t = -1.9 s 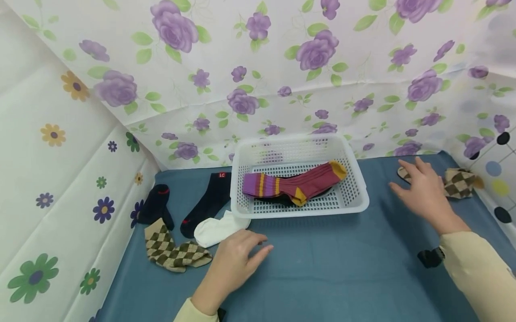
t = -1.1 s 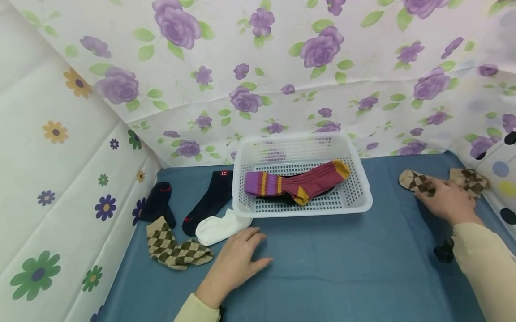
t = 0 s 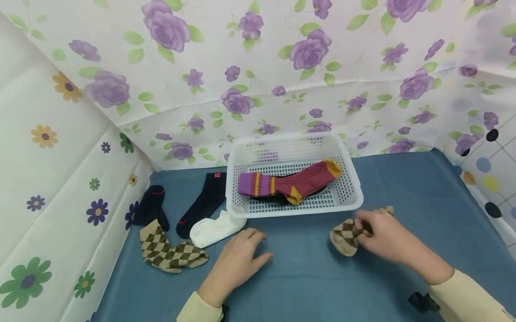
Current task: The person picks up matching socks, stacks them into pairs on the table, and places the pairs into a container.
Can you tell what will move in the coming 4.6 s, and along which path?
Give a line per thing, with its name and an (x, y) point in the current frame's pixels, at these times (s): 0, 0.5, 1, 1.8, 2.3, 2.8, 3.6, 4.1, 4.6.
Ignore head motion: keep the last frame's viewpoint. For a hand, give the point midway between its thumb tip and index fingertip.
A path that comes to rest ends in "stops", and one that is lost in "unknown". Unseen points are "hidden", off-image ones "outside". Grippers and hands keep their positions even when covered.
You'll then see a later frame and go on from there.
beige and brown argyle sock: (356, 231) (314, 243) (309, 245) (313, 237) (311, 239) (302, 241) (291, 240) (300, 253) (301, 254)
left hand: (267, 245) (285, 239) (294, 240) (301, 239) (301, 241) (295, 222) (241, 214) (247, 250) (244, 248)
right hand: (355, 230) (317, 242) (306, 241) (308, 222) (303, 225) (292, 245) (330, 244) (345, 240) (344, 235)

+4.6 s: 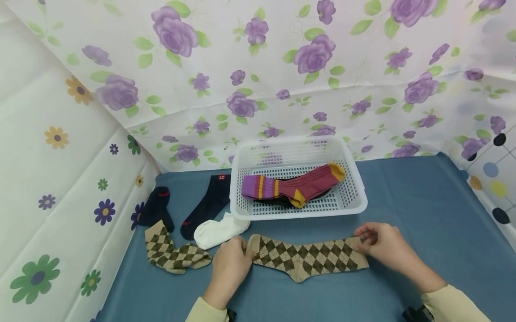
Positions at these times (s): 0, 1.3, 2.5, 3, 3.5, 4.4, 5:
beige and brown argyle sock: (305, 257) (313, 265) stops
beige and brown argyle sock: (170, 255) (170, 255) (176, 254) (186, 236) (258, 232) (306, 228) (305, 225)
left hand: (248, 249) (214, 224) (167, 251) (175, 219) (241, 216) (295, 233) (283, 221)
right hand: (348, 239) (343, 253) (345, 254) (344, 253) (339, 252) (307, 223) (321, 222)

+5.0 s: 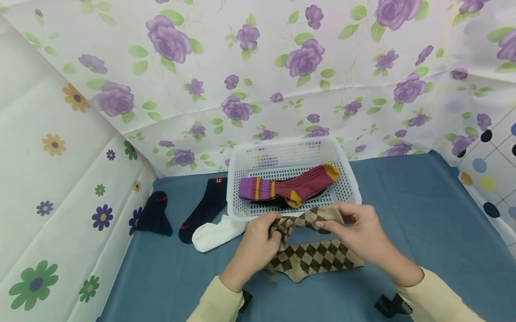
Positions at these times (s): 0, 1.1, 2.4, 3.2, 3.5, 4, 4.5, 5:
beige and brown argyle sock: (297, 221) (300, 234) (299, 253) (301, 252) (301, 255) stops
left hand: (279, 221) (248, 234) (249, 244) (246, 236) (247, 239) (249, 244) (246, 244) (249, 247)
right hand: (315, 220) (348, 216) (344, 237) (349, 240) (346, 247) (345, 242) stops

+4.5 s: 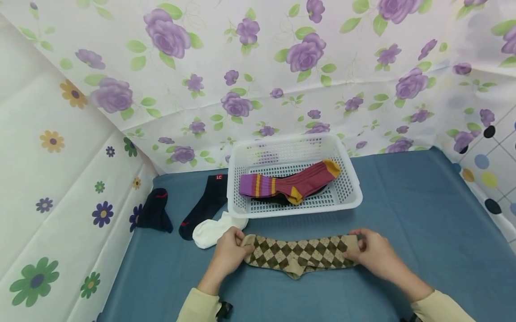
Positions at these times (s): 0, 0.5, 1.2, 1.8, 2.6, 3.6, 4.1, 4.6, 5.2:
beige and brown argyle sock: (300, 254) (302, 254) (299, 254) (300, 254) (300, 254) (302, 246) (308, 236) (299, 236) (294, 232)
left hand: (247, 241) (249, 244) (253, 242) (252, 246) (248, 246) (255, 241) (309, 232) (303, 224) (289, 204)
right hand: (339, 240) (342, 238) (330, 242) (338, 246) (339, 240) (335, 228) (315, 222) (308, 222) (295, 247)

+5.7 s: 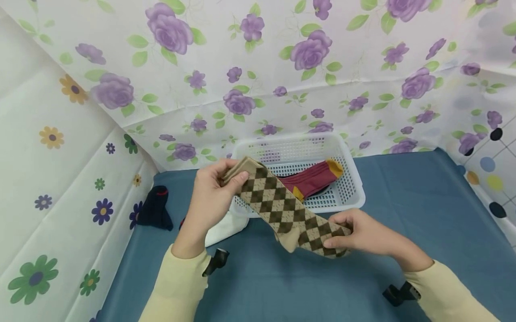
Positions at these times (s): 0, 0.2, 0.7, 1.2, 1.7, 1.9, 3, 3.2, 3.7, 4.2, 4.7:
beige and brown argyle sock: (285, 212) (284, 204) (293, 175) (291, 177) stops
beige and brown argyle sock: (285, 212) (284, 204) (293, 177) (291, 179) (291, 185) (292, 184) hidden hidden hidden hidden hidden
white ankle sock: (225, 228) (225, 228) (225, 228) (225, 228) (225, 228) (225, 228) (228, 226) (234, 228) (254, 247) (225, 240) (240, 237)
left hand: (246, 170) (235, 164) (232, 162) (241, 174) (249, 178) (253, 187) (227, 228) (229, 231) (251, 234) (219, 222) (236, 232)
right hand: (330, 236) (335, 228) (337, 162) (327, 161) (321, 171) (322, 179) (335, 231) (329, 243) (310, 245) stops

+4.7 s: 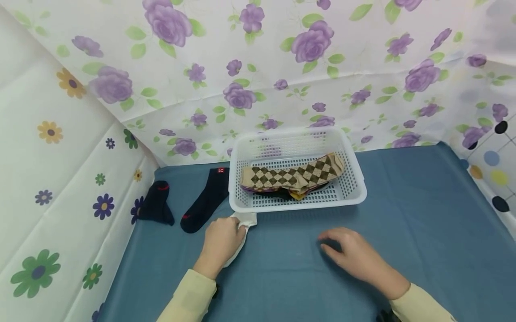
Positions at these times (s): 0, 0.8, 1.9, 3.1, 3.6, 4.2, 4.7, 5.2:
white ankle sock: (241, 233) (202, 207) (305, 237) (302, 241) (297, 234) (301, 253) stops
left hand: (237, 227) (194, 206) (292, 224) (310, 227) (277, 221) (270, 244) (268, 244) (249, 222)
right hand: (314, 242) (318, 233) (313, 231) (303, 231) (310, 240) (327, 253) (327, 249) (326, 248)

